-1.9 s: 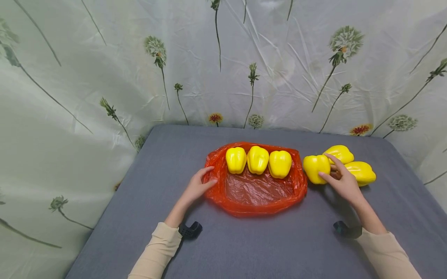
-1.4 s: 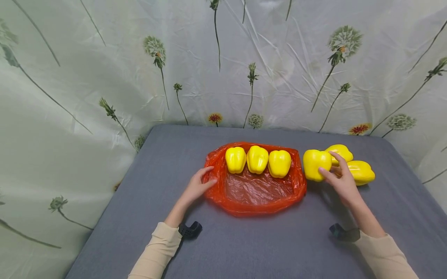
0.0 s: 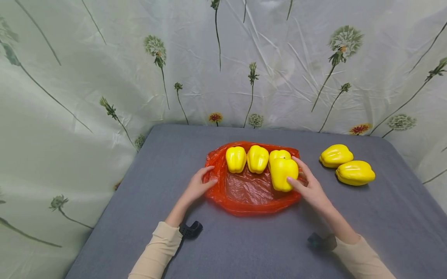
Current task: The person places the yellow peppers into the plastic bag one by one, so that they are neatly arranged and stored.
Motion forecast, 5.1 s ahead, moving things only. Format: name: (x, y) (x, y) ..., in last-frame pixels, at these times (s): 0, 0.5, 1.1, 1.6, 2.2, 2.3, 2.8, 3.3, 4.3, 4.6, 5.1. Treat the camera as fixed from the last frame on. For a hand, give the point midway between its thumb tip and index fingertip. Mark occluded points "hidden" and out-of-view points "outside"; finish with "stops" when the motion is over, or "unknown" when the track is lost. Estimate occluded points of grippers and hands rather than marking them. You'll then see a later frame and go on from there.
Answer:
yellow bell pepper: (284, 174) (268, 182) (251, 184) (240, 185) (237, 186) stops
right hand: (290, 168) (272, 177) (254, 178) (242, 180) (240, 181) (240, 180) (240, 182) (241, 183) (277, 173) (297, 170) (335, 166)

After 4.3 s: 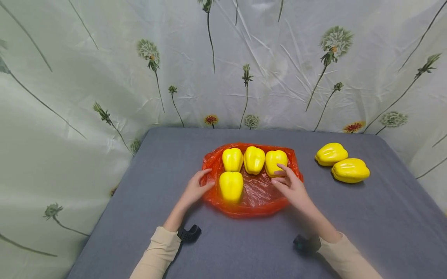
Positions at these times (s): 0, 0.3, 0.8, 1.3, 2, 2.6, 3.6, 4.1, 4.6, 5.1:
yellow bell pepper: (351, 170) (351, 170) (351, 170) (351, 170) (352, 170) (347, 169) (341, 168) (341, 167) (336, 166) (326, 166)
right hand: (273, 173) (293, 170) (330, 164) (358, 165) (365, 171) (356, 167) (349, 167) (349, 165) (343, 164) (332, 164)

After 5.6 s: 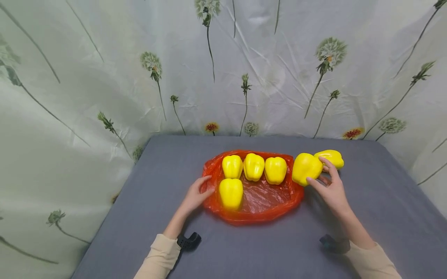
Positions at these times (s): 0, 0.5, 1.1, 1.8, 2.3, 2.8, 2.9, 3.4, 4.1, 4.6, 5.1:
yellow bell pepper: (307, 169) (291, 164) (276, 175) (261, 191) (256, 195) stops
right hand: (313, 168) (297, 163) (281, 174) (264, 187) (258, 192) (257, 193) (257, 193) (258, 192) (282, 180) (304, 170) (320, 166)

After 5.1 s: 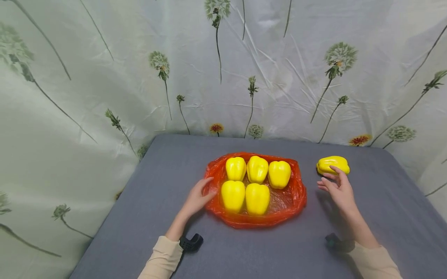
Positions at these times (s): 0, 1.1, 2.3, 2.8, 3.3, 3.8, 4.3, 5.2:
yellow bell pepper: (333, 166) (333, 167) (328, 162) (323, 161) (315, 166) (300, 178) (286, 194) (282, 202)
right hand: (326, 172) (345, 169) (335, 161) (330, 162) (322, 166) (306, 179) (291, 192) (285, 196)

